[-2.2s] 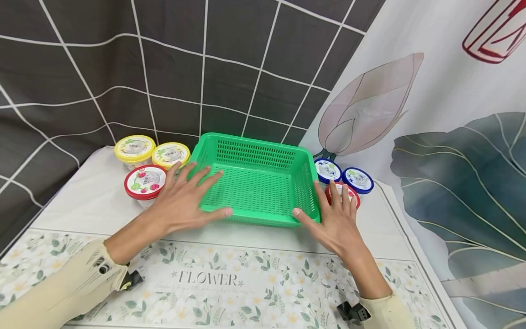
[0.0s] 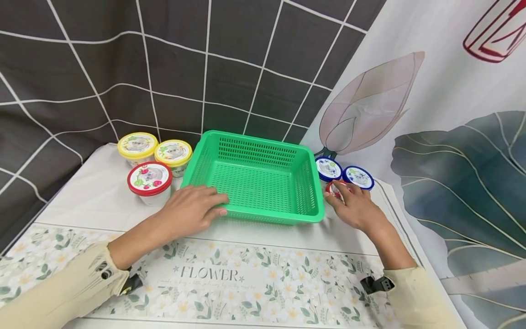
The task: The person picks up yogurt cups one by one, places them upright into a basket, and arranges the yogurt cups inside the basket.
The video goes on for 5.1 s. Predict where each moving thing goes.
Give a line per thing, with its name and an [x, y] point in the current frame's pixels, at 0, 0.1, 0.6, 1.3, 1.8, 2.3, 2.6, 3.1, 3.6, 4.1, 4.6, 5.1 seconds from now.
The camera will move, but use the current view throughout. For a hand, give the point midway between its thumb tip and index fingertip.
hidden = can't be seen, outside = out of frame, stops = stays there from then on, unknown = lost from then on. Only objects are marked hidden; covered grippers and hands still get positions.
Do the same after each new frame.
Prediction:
right hand: [334, 187] [334, 190] [332, 192] [333, 194] [334, 196] [333, 196] [333, 196] [335, 196] [336, 198] [336, 197] [337, 196] [340, 187]

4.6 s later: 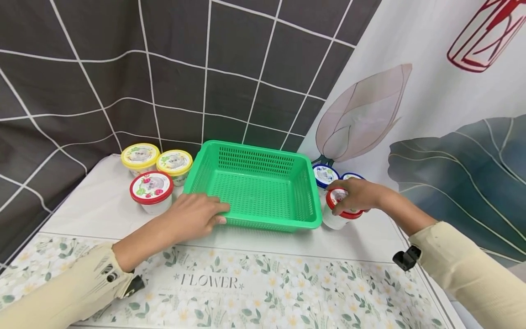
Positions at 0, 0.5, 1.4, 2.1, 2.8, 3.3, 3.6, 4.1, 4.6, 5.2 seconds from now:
yogurt cup with red lid: [341, 207] [342, 199] [340, 189] [339, 179] [327, 179] [317, 179] [313, 180] [308, 183] [300, 190] [295, 200]
right hand: [334, 202] [337, 194] [334, 185] [334, 174] [322, 173] [312, 176] [308, 178] [303, 179] [295, 187] [289, 197]

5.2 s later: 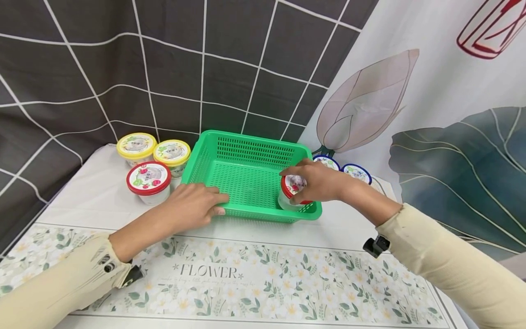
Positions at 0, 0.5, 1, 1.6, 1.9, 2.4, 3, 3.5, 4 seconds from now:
yogurt cup with red lid: [295, 191] [288, 193] stops
right hand: [289, 188] [281, 190] [277, 194] [277, 196] [277, 196] [277, 196] [277, 195] [279, 192] [284, 188]

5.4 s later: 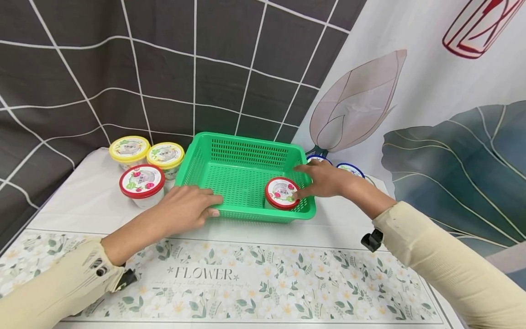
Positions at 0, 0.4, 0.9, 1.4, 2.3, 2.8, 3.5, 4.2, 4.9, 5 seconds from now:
right hand: [297, 183] [302, 182] [308, 178] [316, 175] [331, 176] [337, 174] [341, 176] stops

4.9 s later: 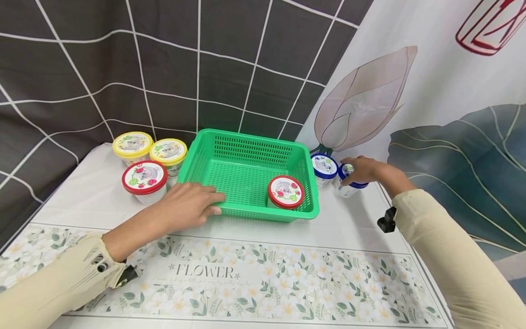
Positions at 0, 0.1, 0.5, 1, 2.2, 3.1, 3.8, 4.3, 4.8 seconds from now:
yogurt cup with blue lid: [352, 179] [351, 179] [351, 179] [351, 179] [351, 180] [354, 176] [357, 169] [355, 166] [357, 159]
right hand: [346, 172] [346, 172] [345, 172] [346, 172] [346, 173] [349, 170] [353, 163] [352, 161] [355, 154]

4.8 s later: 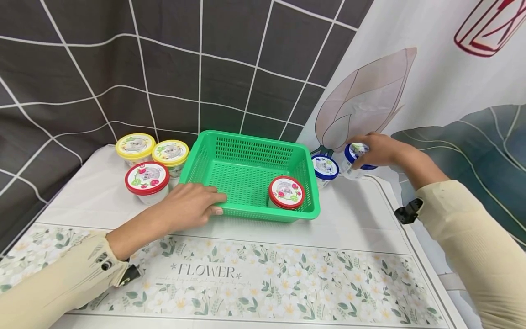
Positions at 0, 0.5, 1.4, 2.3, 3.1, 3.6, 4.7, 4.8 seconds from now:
yogurt cup with blue lid: [358, 160] [351, 157] [326, 147] [304, 149] [295, 158] [290, 164] [285, 165] [285, 165]
right hand: [355, 155] [348, 152] [323, 143] [301, 146] [292, 153] [286, 162] [281, 162] [281, 162]

